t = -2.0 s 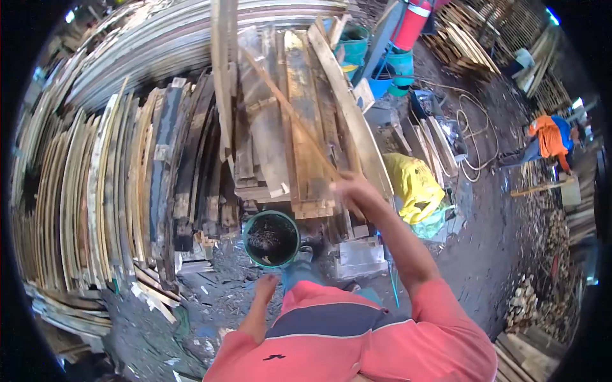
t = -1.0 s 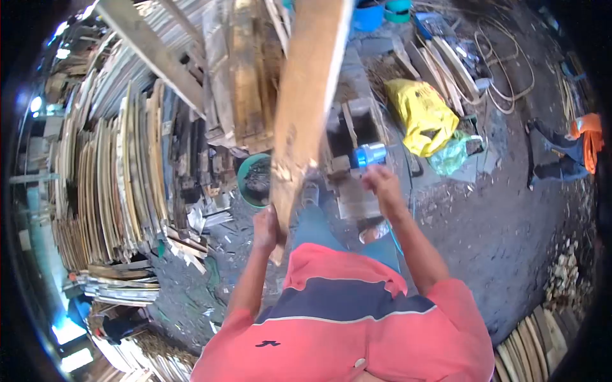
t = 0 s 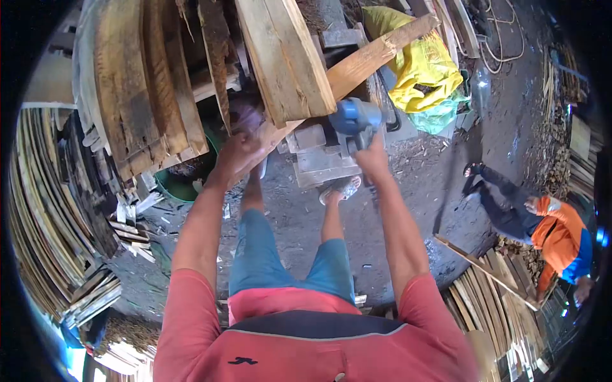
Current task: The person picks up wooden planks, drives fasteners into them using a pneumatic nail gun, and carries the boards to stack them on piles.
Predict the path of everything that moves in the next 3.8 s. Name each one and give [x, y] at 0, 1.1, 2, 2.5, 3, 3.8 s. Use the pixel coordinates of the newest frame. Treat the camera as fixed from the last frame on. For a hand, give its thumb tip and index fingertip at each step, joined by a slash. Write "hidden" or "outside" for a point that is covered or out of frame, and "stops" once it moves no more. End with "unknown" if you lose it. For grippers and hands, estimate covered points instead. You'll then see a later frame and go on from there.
light orange-brown wooden plank: [346, 76] [292, 126] [344, 81] [321, 98] [303, 107] [302, 108]
blue and grey pneumatic nail gun: [358, 117] [364, 130] [354, 153] [375, 148] [402, 95] [359, 122]
left hand: [262, 148]/[252, 137] [260, 164]/[245, 147] [264, 165]/[248, 136] [215, 211]/[202, 183] [198, 208]/[185, 181] [201, 229]/[199, 206]
right hand: [356, 154]/[372, 137] [345, 158]/[347, 160] [341, 185]/[343, 188] [358, 176]/[362, 178] [377, 122]/[378, 128] [355, 151]/[374, 140]

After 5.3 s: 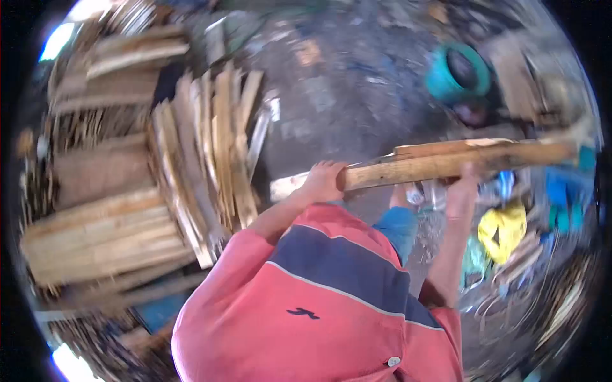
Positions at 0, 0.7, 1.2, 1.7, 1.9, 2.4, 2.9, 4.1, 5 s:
light orange-brown wooden plank: [416, 166] [144, 203] hidden hidden hidden hidden hidden hidden hidden
yellowish plank with dark stains: [568, 99] [568, 99] [568, 99] [568, 99] [568, 99] [568, 99] [570, 94] [560, 91] [560, 86]
wide brown wooden plank: hidden hidden hidden hidden hidden hidden hidden [532, 93] [542, 105]
left hand: [341, 190]/[345, 165] [160, 221]/[153, 230] [313, 211]/[317, 205] [321, 189]/[319, 186] [365, 195]/[367, 189] [420, 139]/[415, 137] [548, 103]/[554, 88] [531, 94]/[535, 77] [540, 75]/[538, 84]
right hand: [466, 167]/[459, 159] [311, 194]/[317, 178] [395, 274]/[397, 274] [404, 269]/[400, 271] [431, 252]/[428, 251] [427, 258]/[423, 260] [463, 209]/[459, 219] [476, 210]/[473, 212] [515, 91]/[508, 90]

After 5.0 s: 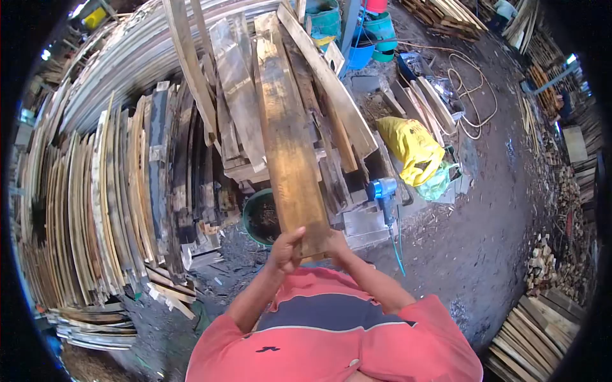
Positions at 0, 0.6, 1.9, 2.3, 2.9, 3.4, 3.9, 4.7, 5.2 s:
blue and grey pneumatic nail gun: [382, 190] [382, 190] [382, 190] [382, 190] [382, 190] [382, 190] [382, 190] [381, 189] [385, 169]
yellowish plank with dark stains: [285, 134] [280, 131] [234, 153] [313, 153] [461, 206] [431, 196] [372, 179] [345, 179] [340, 188]
wide brown wooden plank: [308, 153] [304, 153] [286, 106] [285, 97] stops
left hand: [302, 228]/[311, 224] [290, 222]/[305, 218] [259, 277]/[259, 277] [241, 287]/[232, 278] [366, 300]/[365, 278] [345, 295]/[346, 258] [322, 253]/[320, 230] [310, 238]/[304, 211] [311, 236]/[306, 210]
right hand: [316, 234]/[313, 235] [307, 236]/[309, 227] [321, 148]/[333, 143] [357, 145]/[315, 138] [412, 262]/[400, 249] [394, 272]/[381, 252] [381, 224]/[380, 224] [380, 208]/[397, 194] [378, 185]/[380, 186]

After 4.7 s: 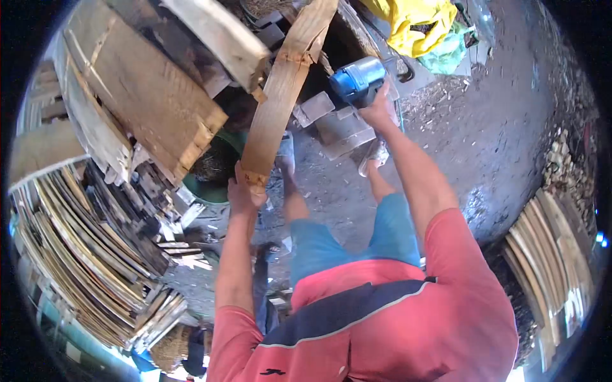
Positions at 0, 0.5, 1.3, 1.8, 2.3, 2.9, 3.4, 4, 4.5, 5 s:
blue and grey pneumatic nail gun: [358, 80] [354, 59] [333, 56] [358, 75] [366, 100] stops
yellowish plank with dark stains: [285, 81] [279, 106] [279, 102] [300, 102] [305, 177] [330, 292] [358, 325] [391, 346] hidden hidden
left hand: [262, 193]/[237, 161] [262, 191]/[237, 163] [259, 193]/[236, 162] [278, 225]/[260, 182] [248, 272]/[256, 246] [339, 319]/[314, 308] [400, 313]/[393, 313] [389, 337]/[392, 336] [395, 308]/[393, 303] [360, 307]/[358, 305]
right hand: [362, 111]/[388, 83] [342, 96]/[348, 96] [319, 94]/[323, 96] [362, 98]/[378, 86] [341, 133]/[323, 126] [335, 268]/[324, 261] [382, 205]/[385, 203] [377, 333]/[368, 331] [405, 256]/[407, 250] [407, 238]/[406, 225]

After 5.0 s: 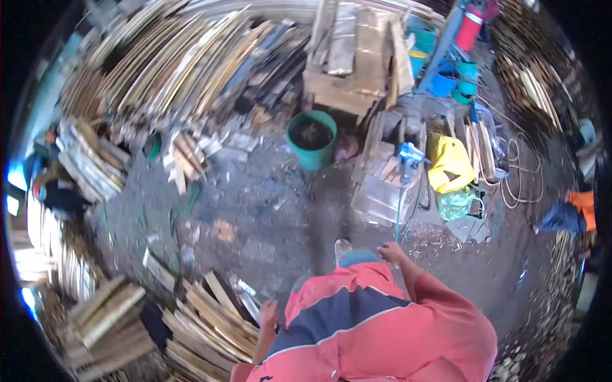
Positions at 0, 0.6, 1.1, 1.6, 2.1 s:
wide brown wooden plank: [369, 53] [369, 53] [362, 40] [355, 24] [363, 45]
left hand: [276, 304]/[275, 303] [266, 227]/[266, 228] [267, 120]/[265, 121] [301, 131]/[301, 130] [352, 80]/[355, 87]
right hand: [377, 253]/[380, 248] [374, 144]/[372, 149] [380, 90]/[380, 96] [368, 68]/[368, 71] [368, 113]/[367, 118]

